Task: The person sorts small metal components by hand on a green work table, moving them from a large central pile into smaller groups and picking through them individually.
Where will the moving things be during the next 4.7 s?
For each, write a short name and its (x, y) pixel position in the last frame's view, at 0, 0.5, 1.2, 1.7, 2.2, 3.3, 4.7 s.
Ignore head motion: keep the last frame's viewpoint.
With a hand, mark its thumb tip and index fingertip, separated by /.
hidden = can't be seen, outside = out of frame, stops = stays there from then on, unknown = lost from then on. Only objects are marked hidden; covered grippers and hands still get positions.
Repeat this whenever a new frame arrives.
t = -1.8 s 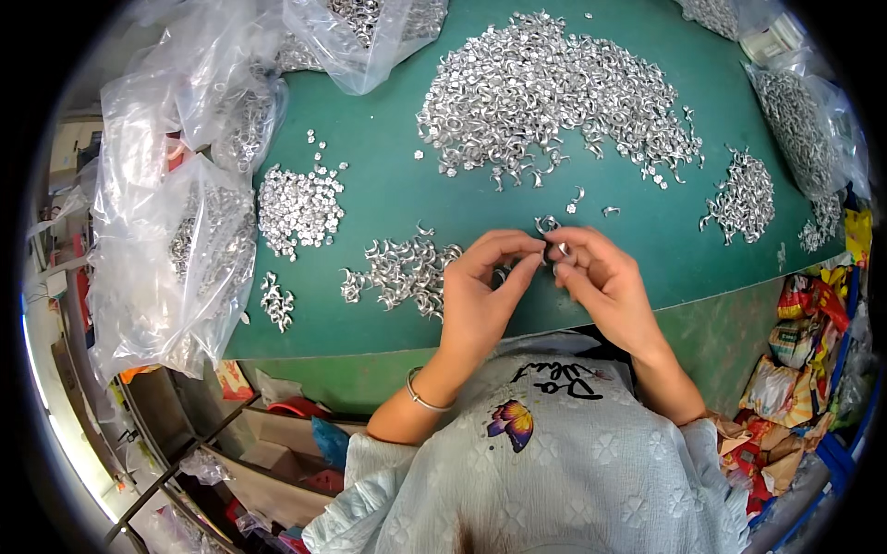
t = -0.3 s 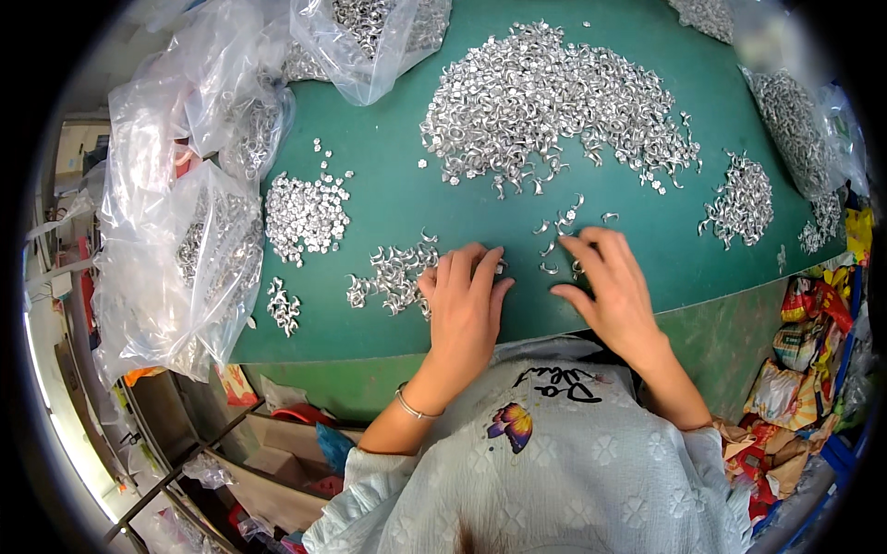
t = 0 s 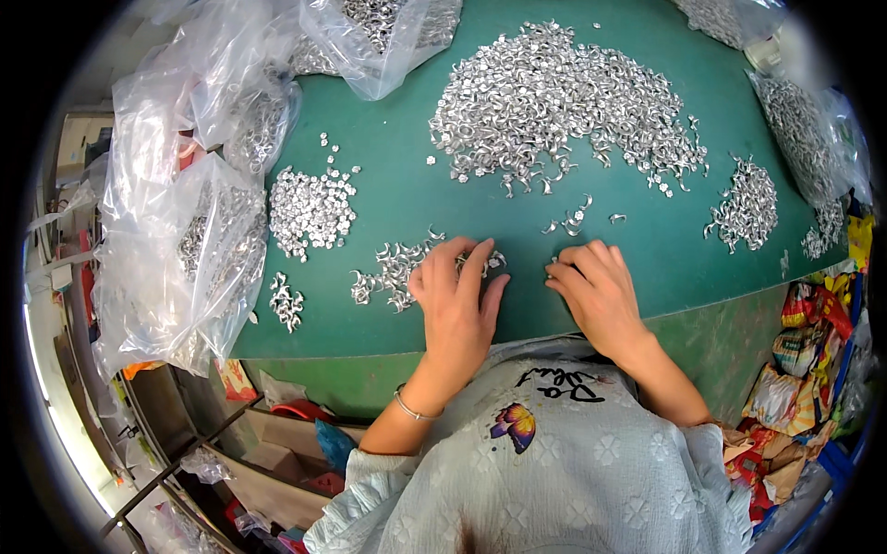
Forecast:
left hand: (498, 278)/(489, 247) (484, 280)/(479, 262) (493, 277)/(490, 259) (529, 311)/(534, 292) (514, 245)/(518, 215) (531, 300)/(515, 261) (472, 276)/(473, 255)
right hand: (551, 288)/(552, 268) (560, 260)/(565, 244) (586, 240)/(586, 235) (647, 251)/(655, 230) (602, 228)/(597, 196) (552, 261)/(552, 225) (544, 254)/(545, 244)

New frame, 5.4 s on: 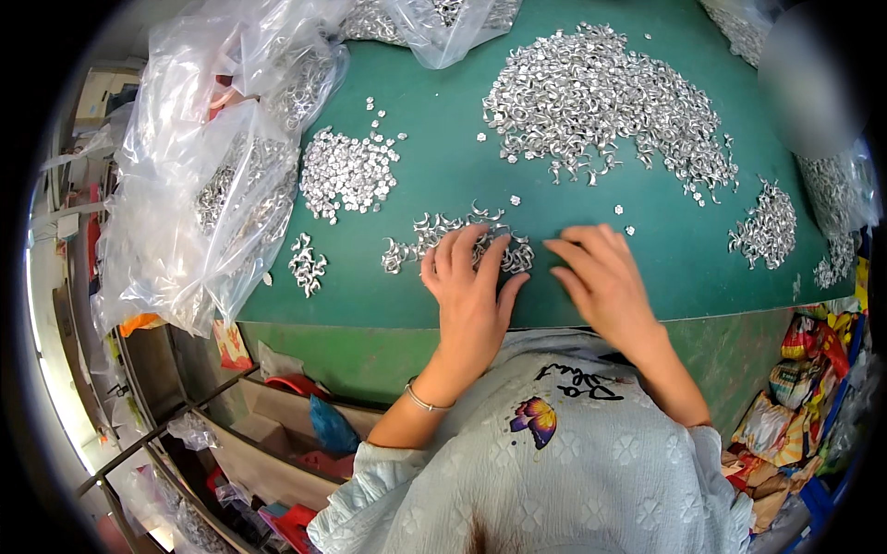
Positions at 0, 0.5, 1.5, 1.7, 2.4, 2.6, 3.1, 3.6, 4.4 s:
small pile of curved silver metal pieces: (450, 240) (461, 243) (457, 250) (466, 248) (442, 250) (411, 239) (401, 242) (429, 244) (429, 244)
left hand: (519, 276)/(506, 239) (505, 281)/(497, 249) (494, 311)/(438, 259) (490, 303)/(407, 236) (501, 307)/(430, 229) (486, 263)/(447, 207) (494, 246)/(464, 184) (553, 121)/(525, 84) (573, 219)/(578, 203)
right hand: (559, 269)/(555, 248) (543, 268)/(541, 250) (522, 284)/(524, 269) (536, 294)/(547, 231) (462, 265)/(466, 200) (436, 262)/(445, 197) (536, 230)/(526, 210) (639, 138)/(644, 120) (670, 195)/(672, 185)

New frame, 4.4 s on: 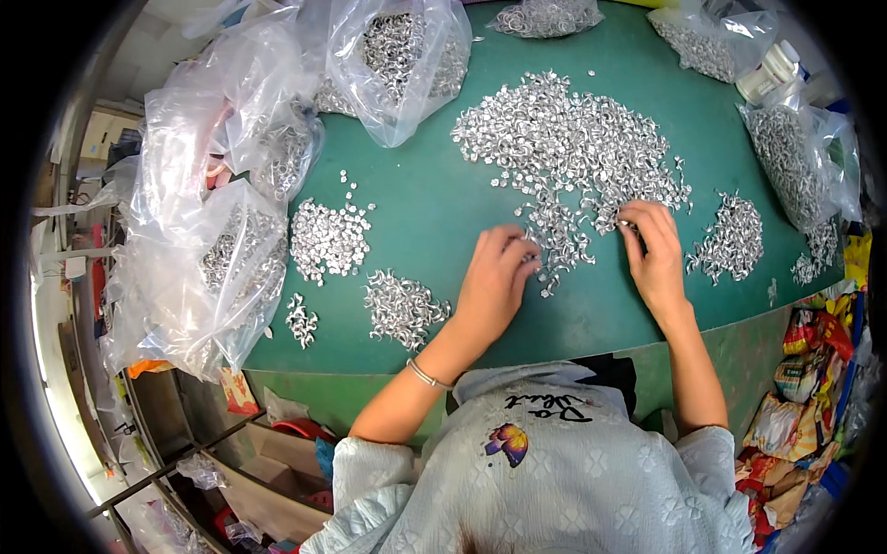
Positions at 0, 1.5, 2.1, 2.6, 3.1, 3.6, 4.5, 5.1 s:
left hand: (530, 265)/(531, 250) (489, 277)/(494, 260) (491, 292)/(492, 271) (492, 299)/(489, 270) (489, 304)/(488, 287) (499, 312)/(492, 284) (489, 296)/(488, 260) (550, 289)/(560, 258)
right hand: (624, 229)/(624, 219) (570, 289)/(572, 270) (560, 289)/(552, 280) (565, 259)/(561, 246) (538, 283)/(535, 272) (520, 296)/(520, 283) (700, 264)/(704, 260) (581, 260)/(582, 248)

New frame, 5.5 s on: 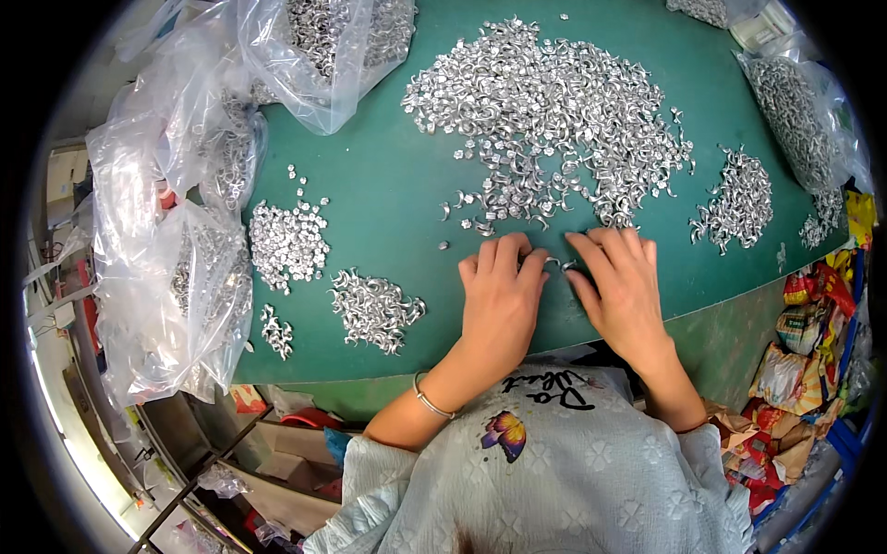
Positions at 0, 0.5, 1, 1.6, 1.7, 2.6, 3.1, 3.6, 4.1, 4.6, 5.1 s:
left hand: (538, 282)/(544, 251) (543, 283)/(555, 250) (575, 278)/(575, 261) (532, 308)/(536, 296) (534, 307)/(539, 292) (576, 319)/(581, 307) (624, 289)/(641, 258) (560, 301)/(576, 278) (560, 304)/(575, 284) (576, 298)/(594, 268) (545, 278)/(574, 236)
right hand: (571, 274)/(574, 251) (627, 268)/(633, 262) (605, 252)/(611, 211) (634, 254)/(638, 237) (607, 261)/(610, 243) (583, 318)/(582, 291) (698, 253)/(703, 229) (652, 248)/(658, 232) (612, 247)/(608, 225) (608, 247)/(611, 232) (615, 248)/(614, 232)

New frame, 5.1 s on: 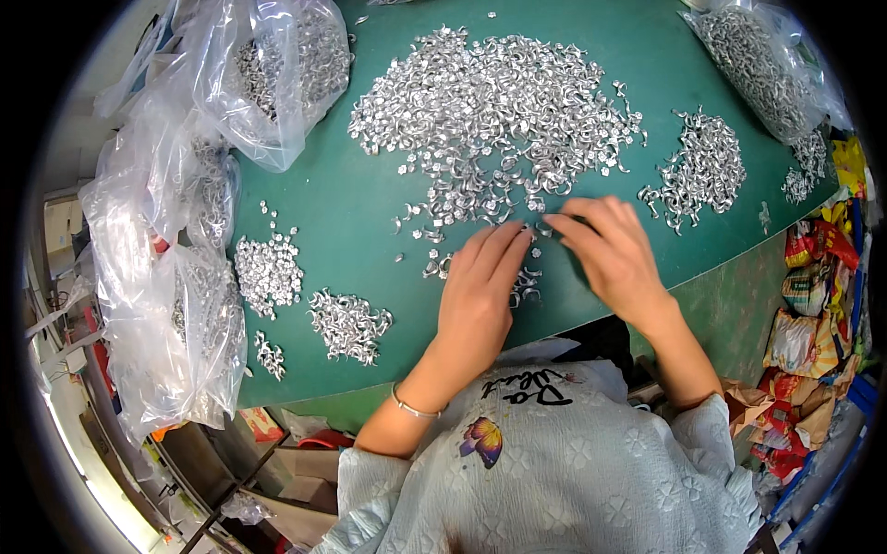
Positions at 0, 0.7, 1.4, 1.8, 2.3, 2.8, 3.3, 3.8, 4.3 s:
small bunch of curved silver metal pieces: (525, 285) (525, 285) (525, 285) (525, 285) (525, 285) (525, 285) (514, 297) (399, 323) hidden
left hand: (503, 277)/(524, 232) (524, 311)/(520, 278) (513, 312)/(509, 279) (509, 312)/(506, 278) (525, 312)/(517, 270) (505, 310)/(505, 267) (500, 316)/(505, 273) (399, 340)/(391, 316) (445, 280)/(433, 265)
right hand: (572, 237)/(566, 221) (548, 270)/(543, 253) (564, 277)/(566, 267) (636, 206)/(640, 199) (573, 280)/(574, 267) (575, 279)/(573, 255) (520, 312)/(518, 279) (422, 334)/(413, 322) (477, 252)/(473, 243)

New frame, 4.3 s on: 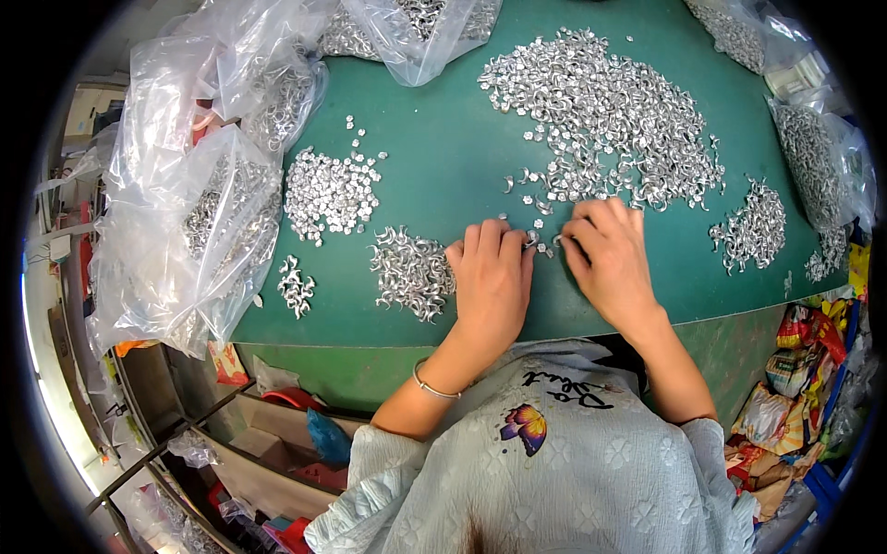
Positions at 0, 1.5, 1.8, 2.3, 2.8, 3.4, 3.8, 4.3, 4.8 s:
left hand: (527, 255)/(525, 236) (510, 296)/(497, 268) (494, 277)/(486, 262) (523, 217)/(542, 184) (538, 261)/(547, 227) (534, 266)/(547, 231) (530, 265)/(547, 235) (527, 273)/(542, 241) (531, 288)/(540, 257)
right hand: (569, 237)/(571, 227) (583, 234)/(577, 215) (613, 241)/(612, 220) (589, 241)/(580, 208) (585, 259)/(593, 210) (612, 258)/(611, 241) (594, 226)/(590, 214) (592, 301)/(590, 282) (617, 267)/(621, 261)

